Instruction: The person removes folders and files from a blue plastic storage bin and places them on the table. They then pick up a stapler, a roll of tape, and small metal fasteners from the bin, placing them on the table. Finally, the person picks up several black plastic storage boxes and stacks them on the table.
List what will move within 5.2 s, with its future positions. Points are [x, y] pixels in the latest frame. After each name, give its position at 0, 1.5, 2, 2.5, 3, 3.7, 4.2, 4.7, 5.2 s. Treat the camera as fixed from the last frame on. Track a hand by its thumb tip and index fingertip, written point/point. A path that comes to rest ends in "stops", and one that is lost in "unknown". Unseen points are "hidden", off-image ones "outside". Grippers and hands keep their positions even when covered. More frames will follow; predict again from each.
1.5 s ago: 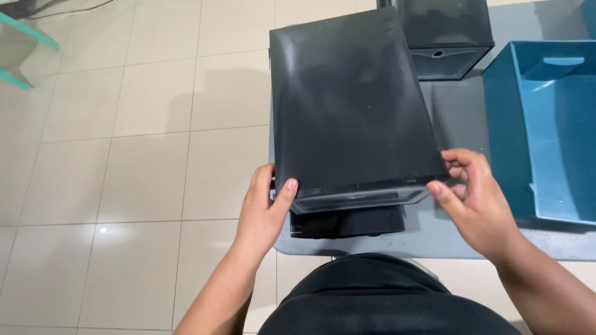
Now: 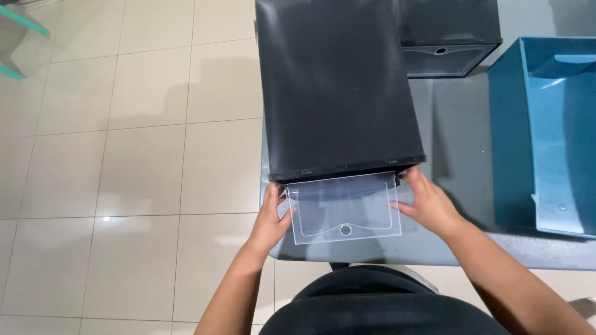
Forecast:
black storage box with clear door: [337, 93] [329, 96] [340, 70] [259, 48] stops
black plastic storage box: [341, 197] [332, 194] [339, 168] [328, 130] stops
black storage box with clear door: [447, 30] [447, 30] [447, 30] [447, 30] [447, 30] [407, 0] outside outside outside
left hand: [296, 208]/[282, 178] [280, 191]/[277, 173] [286, 163]/[282, 145] [349, 194]/[347, 187] [434, 119]/[424, 95] [347, 54]/[328, 56] [402, 48]/[374, 40] [471, 20]/outside [445, 30]/[411, 6]
right hand: [390, 204]/[407, 159] [386, 189]/[386, 187] [396, 152]/[392, 145] [445, 146]/[447, 129] [452, 111]/[447, 98] [434, 56]/[449, 43] [508, 63]/[538, 26] [588, 69]/outside [562, 82]/outside

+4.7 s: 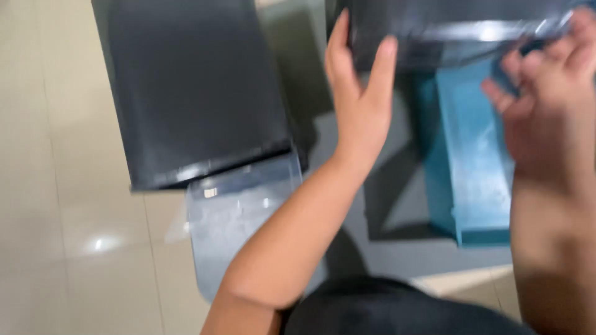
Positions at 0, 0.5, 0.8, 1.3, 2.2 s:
black storage box with clear door: [452, 19] [479, 12] [497, 13] [296, 64] [304, 48]
left hand: [401, 50]/[358, 22] [376, 61]/[343, 33] [390, 68]/[356, 28] [204, 139]/[158, 95] [186, 124]/[206, 115]
right hand: [541, 79]/[563, 44] [514, 96]/[581, 42] [505, 93]/[584, 30] [415, 99]/[481, 44] [430, 97]/[477, 29]

